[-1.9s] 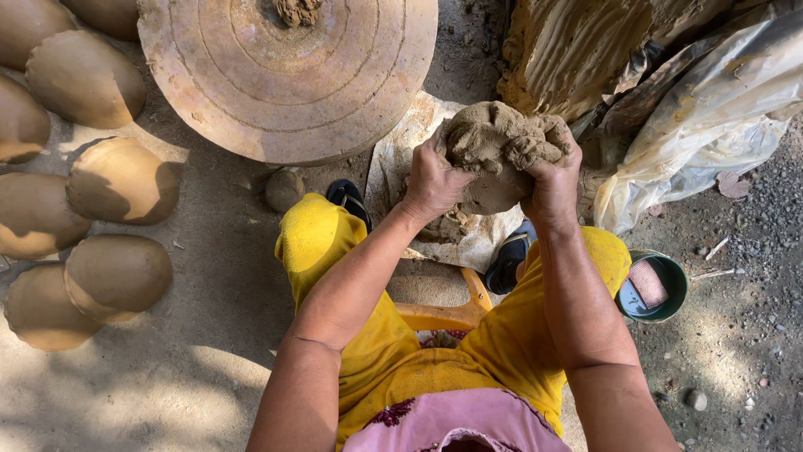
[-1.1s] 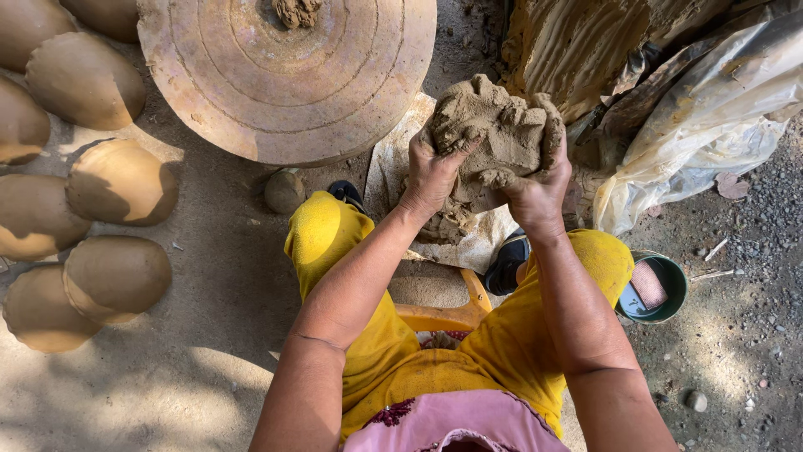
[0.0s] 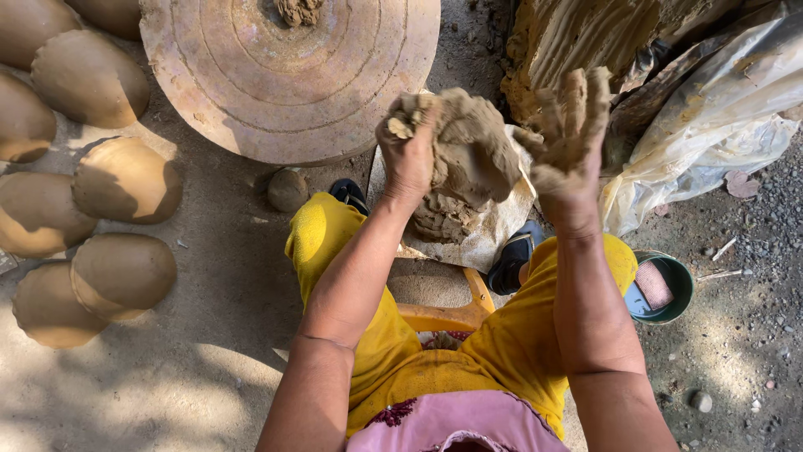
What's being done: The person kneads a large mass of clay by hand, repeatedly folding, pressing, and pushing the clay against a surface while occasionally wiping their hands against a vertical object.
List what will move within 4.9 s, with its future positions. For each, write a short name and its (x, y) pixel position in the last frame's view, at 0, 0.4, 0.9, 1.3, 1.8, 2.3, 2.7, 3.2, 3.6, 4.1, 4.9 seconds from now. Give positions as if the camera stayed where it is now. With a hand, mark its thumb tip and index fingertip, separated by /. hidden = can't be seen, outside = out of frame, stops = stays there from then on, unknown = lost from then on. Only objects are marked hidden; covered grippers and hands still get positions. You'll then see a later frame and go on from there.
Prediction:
lump of wet brown clay: (462, 144) (488, 151) (516, 161) (497, 168) (499, 145) (519, 127) (521, 132) (492, 158) (482, 129) (528, 134) (473, 141)
left hand: (443, 110)/(440, 120) (447, 140)/(465, 124) (467, 166)/(458, 87) (488, 154)/(487, 144) (443, 137)/(459, 116) (523, 176)/(467, 93) (492, 151)/(445, 92) (486, 159)/(483, 140) (469, 139)/(456, 113) (509, 174)/(470, 100) (449, 125)/(449, 124)
right hand: (526, 185)/(561, 91) (468, 181)/(526, 117) (521, 153)/(530, 140) (506, 177)/(531, 130) (496, 167)/(541, 116) (544, 138)/(571, 118) (542, 137)/(564, 120) (512, 160)/(518, 120) (484, 185)/(557, 88) (553, 136)/(576, 113) (533, 171)/(565, 80)

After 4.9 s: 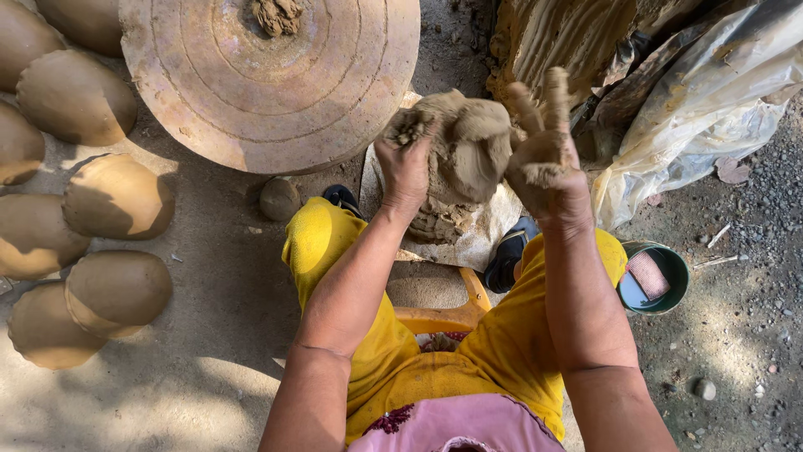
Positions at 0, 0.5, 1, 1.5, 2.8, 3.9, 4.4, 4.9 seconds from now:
lump of wet brown clay: (459, 143) (503, 139) (492, 155) (471, 142) (513, 132) (487, 142) (477, 156) (486, 151)
left hand: (435, 128)/(435, 127) (468, 158)/(466, 134) (485, 168)/(479, 145) (451, 131)/(450, 108) (477, 151)/(474, 134) (433, 134)/(447, 122) (465, 164)/(458, 132) (454, 150)/(432, 103)
right hand: (516, 171)/(545, 79) (520, 140)/(539, 113) (489, 162)/(509, 123) (473, 188)/(516, 114) (537, 143)/(561, 126) (516, 155)/(534, 109) (501, 157)/(509, 131) (506, 163)/(511, 136)

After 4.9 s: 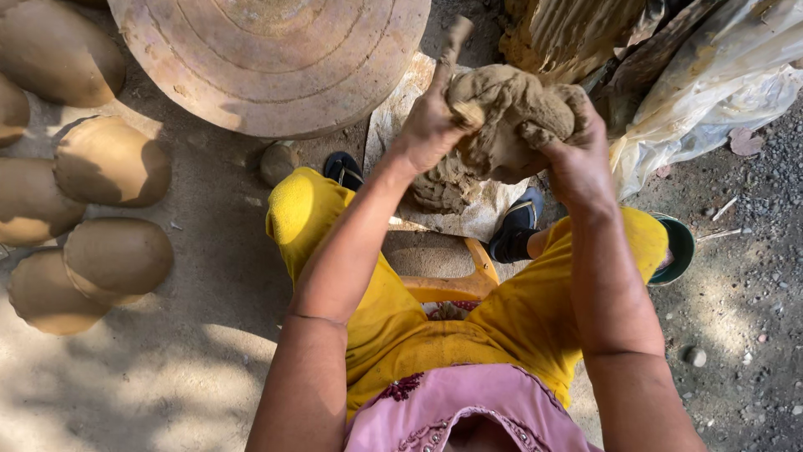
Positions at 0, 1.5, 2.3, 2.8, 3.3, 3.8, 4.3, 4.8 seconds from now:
lump of wet brown clay: (508, 119) (467, 161) (461, 135) (463, 122) (463, 119) (468, 123) (472, 127) (474, 144)
left hand: (473, 118)/(451, 65) (392, 114)/(384, 90) (464, 190)/(470, 153) (461, 180)/(471, 158) (448, 177)/(461, 146) (484, 170)/(454, 106) (436, 96)/(459, 92) (443, 120)/(471, 123)
right hand: (530, 133)/(537, 103) (435, 197)/(456, 161) outside unknown

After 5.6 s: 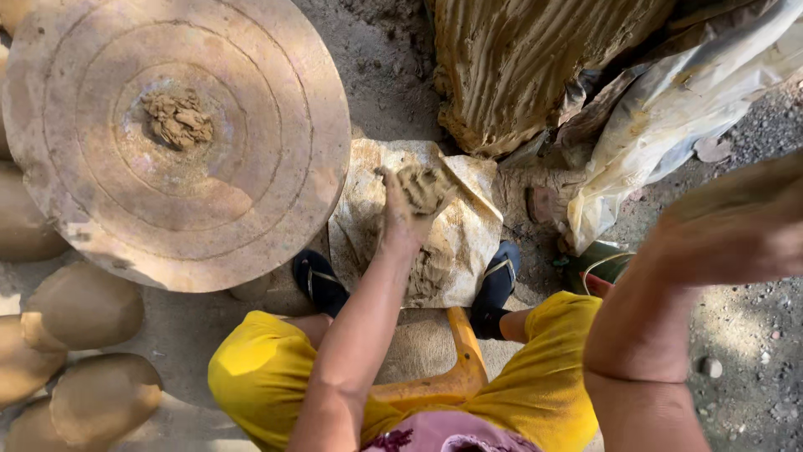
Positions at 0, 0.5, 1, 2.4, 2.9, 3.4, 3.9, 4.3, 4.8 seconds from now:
lump of wet brown clay: (422, 191) (418, 258) (433, 232) (376, 277) (427, 240) (386, 273) (424, 284) (403, 268) (426, 271)
left hand: (386, 170)/(423, 169) (399, 262)/(416, 240) (405, 220)/(423, 218) (363, 296)/(348, 255) (422, 242)/(407, 226) (367, 271)/(369, 258) (422, 293)/(375, 253) (381, 256)/(370, 246) (370, 280)/(391, 249)
right hand: (555, 169)/(549, 144) (512, 62)/(525, 28) unknown

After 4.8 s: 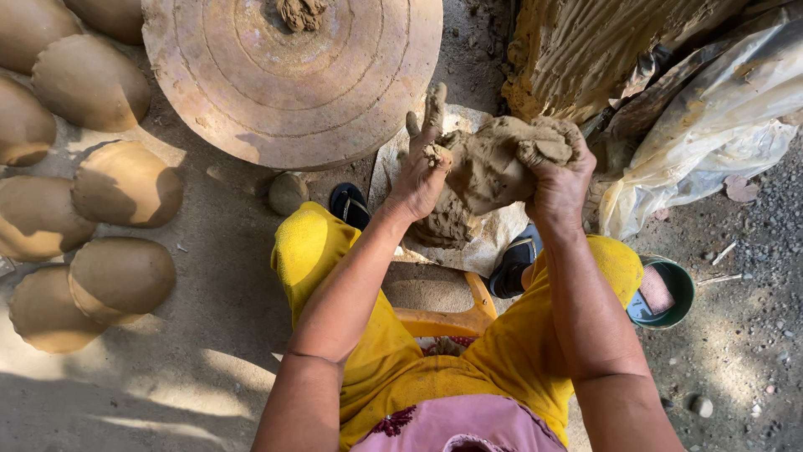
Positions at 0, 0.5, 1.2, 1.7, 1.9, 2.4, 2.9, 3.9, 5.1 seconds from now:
lump of wet brown clay: (499, 161) (472, 162) (498, 154) (475, 175) (470, 173) (468, 160) (496, 145) (503, 151) (466, 147)
left hand: (448, 155)/(463, 150) (459, 133)/(450, 139) (423, 140)/(431, 142) (467, 159)/(462, 155) (449, 138)/(449, 145) (434, 127)/(442, 125) (463, 142)/(421, 124) (470, 138)/(468, 143) (446, 140)/(437, 121)
right hand: (521, 149)/(532, 129) (500, 178)/(527, 100) (513, 160)/(525, 137) (482, 171)/(489, 154) (498, 191)/(507, 111) (460, 203)/(505, 133) (514, 156)/(534, 124) (531, 152)/(551, 125) (483, 174)/(492, 168)

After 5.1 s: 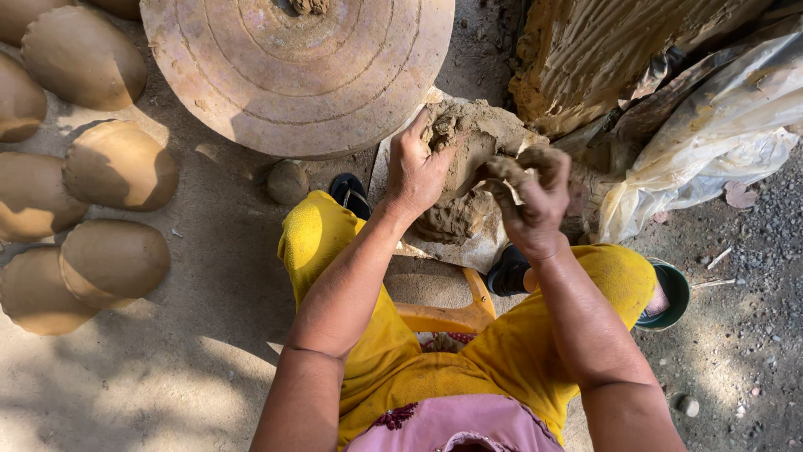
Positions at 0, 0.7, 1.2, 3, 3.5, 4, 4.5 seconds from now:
lump of wet brown clay: (477, 146) (461, 144) (423, 133) (420, 131) (423, 124) (440, 134) (495, 155)
left hand: (457, 137)/(448, 117) (441, 145)/(436, 118) (417, 129)/(410, 112) (389, 128)/(385, 109) (393, 119)/(389, 106) (412, 127)/(413, 108) (471, 143)/(464, 108)
right hand: (493, 173)/(502, 168) (480, 218)/(480, 203) (472, 295)/(465, 284) unknown

